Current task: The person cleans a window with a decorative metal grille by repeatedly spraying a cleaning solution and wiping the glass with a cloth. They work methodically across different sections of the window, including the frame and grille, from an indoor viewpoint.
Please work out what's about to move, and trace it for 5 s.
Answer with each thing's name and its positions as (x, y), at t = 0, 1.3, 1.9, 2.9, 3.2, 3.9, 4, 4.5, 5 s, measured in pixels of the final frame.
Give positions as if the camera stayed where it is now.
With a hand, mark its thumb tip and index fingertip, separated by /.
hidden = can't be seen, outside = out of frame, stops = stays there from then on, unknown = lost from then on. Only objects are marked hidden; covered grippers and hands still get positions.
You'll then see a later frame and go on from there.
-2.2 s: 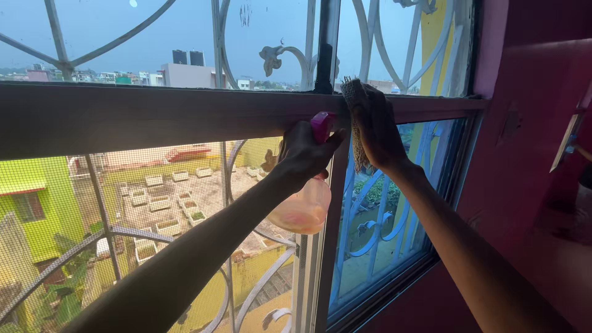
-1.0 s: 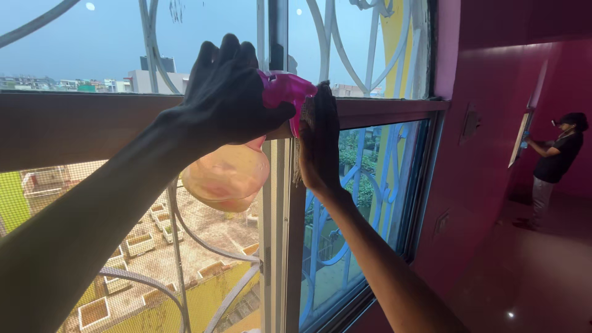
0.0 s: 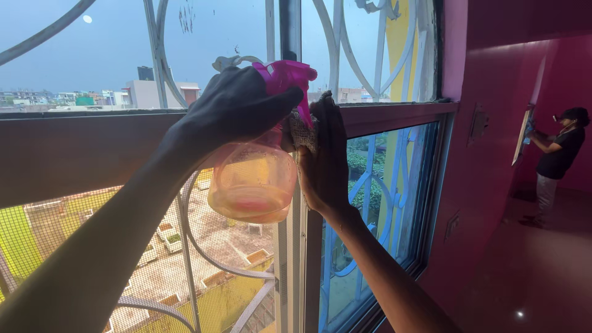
spray bottle with pink trigger: (257, 159) (256, 176) (255, 181) (251, 185) (258, 180) (263, 180) (262, 181) (261, 180) (256, 189)
frayed cleaning cloth: (302, 132) (307, 153) (321, 131) (325, 121) (327, 119) (329, 115) (319, 120) (328, 120) (310, 131)
left hand: (295, 90)/(307, 77) (296, 118)/(266, 120) (302, 124)/(268, 131) (299, 122)/(261, 124) (298, 118)/(267, 124) (303, 117)/(270, 124) (306, 117)/(269, 125) (299, 115)/(265, 121) (310, 118)/(268, 126)
right hand: (301, 139)/(318, 104) (306, 169)/(314, 134) (320, 137)/(343, 111) (323, 118)/(332, 99) (325, 115)/(330, 97) (328, 115)/(333, 100) (317, 120)/(329, 95) (328, 128)/(344, 94) (308, 126)/(321, 97)

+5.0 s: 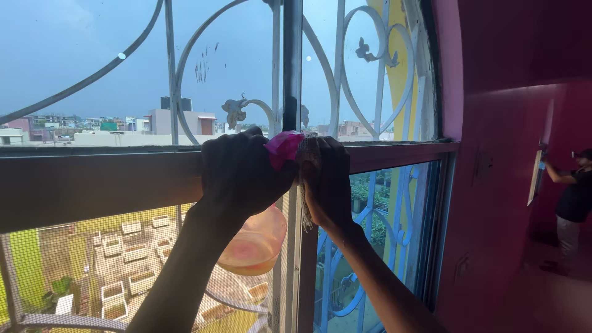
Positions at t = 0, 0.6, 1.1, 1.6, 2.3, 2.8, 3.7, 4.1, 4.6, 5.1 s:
spray bottle with pink trigger: (255, 220) (256, 220) (260, 219) (259, 219) (250, 225) (263, 199) (290, 234) (295, 223) (283, 227) (279, 230)
frayed cleaning cloth: (309, 166) (326, 163) (332, 162) (330, 160) (314, 170) (316, 166) (319, 166) (322, 166) (321, 165) (331, 164)
left hand: (306, 158)/(269, 163) (296, 162)/(273, 158) (296, 161)/(265, 160) (296, 162)/(276, 159) (308, 165)/(286, 160) (290, 113)/(268, 85) (319, 179)/(327, 176) (307, 172)/(310, 157) (309, 175)/(298, 170) (291, 170)/(300, 167)
right hand: (307, 163)/(319, 137) (325, 160)/(333, 138) (333, 157)/(339, 138) (331, 157)/(336, 140) (312, 162)/(318, 138) (317, 162)/(320, 139) (318, 168)/(317, 132) (325, 159)/(326, 142) (326, 157)/(327, 144) (335, 158)/(333, 144)

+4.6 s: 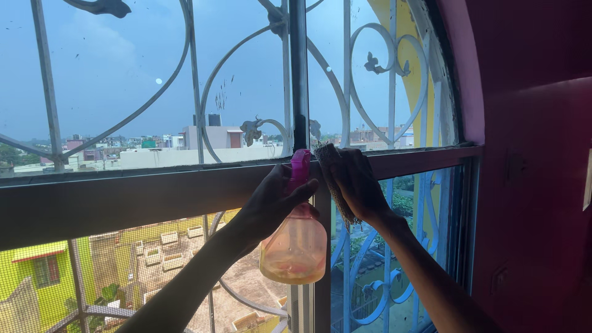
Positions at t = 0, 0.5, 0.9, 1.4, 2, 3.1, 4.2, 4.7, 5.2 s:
spray bottle with pink trigger: (294, 230) (293, 234) (296, 232) (299, 228) (301, 220) (258, 180) (261, 184) (262, 185) (265, 188)
frayed cleaning cloth: (331, 176) (342, 174) (343, 174) (344, 176) (345, 177) (322, 170) (304, 170) (341, 171) (350, 168)
left hand: (315, 185)/(308, 180) (301, 181)/(310, 179) (306, 179)/(307, 185) (312, 176)/(306, 189) (314, 168)/(310, 185) (272, 122)/(290, 133) (280, 132)/(297, 126) (282, 133)/(288, 145) (291, 138)/(308, 125)
right hand: (335, 168)/(337, 157) (346, 169)/(343, 156) (349, 166)/(348, 158) (348, 166)/(347, 154) (348, 167)/(346, 154) (319, 173)/(326, 150) (302, 173)/(310, 147) (340, 169)/(346, 149) (353, 168)/(358, 149)

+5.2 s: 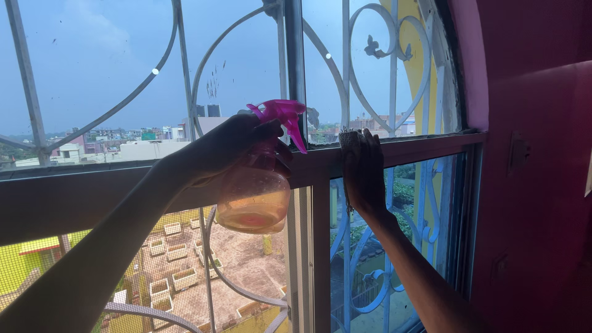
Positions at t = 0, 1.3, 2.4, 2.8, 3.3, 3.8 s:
spray bottle with pink trigger: (256, 179) (259, 185) (259, 189) (258, 194) (262, 203) (298, 239)
frayed cleaning cloth: (348, 155) (352, 161) (321, 166) (341, 167) (343, 158) (342, 170)
left hand: (282, 124)/(302, 110) (284, 131)/(307, 116) (286, 134)/(309, 115) (286, 138)/(311, 124) (284, 151)/(295, 133) (307, 202)/(303, 191)
right hand: (351, 156)/(356, 135) (352, 157)/(359, 136) (319, 165)/(327, 141) (338, 162)/(340, 142) (343, 156)/(348, 146) (343, 162)/(346, 150)

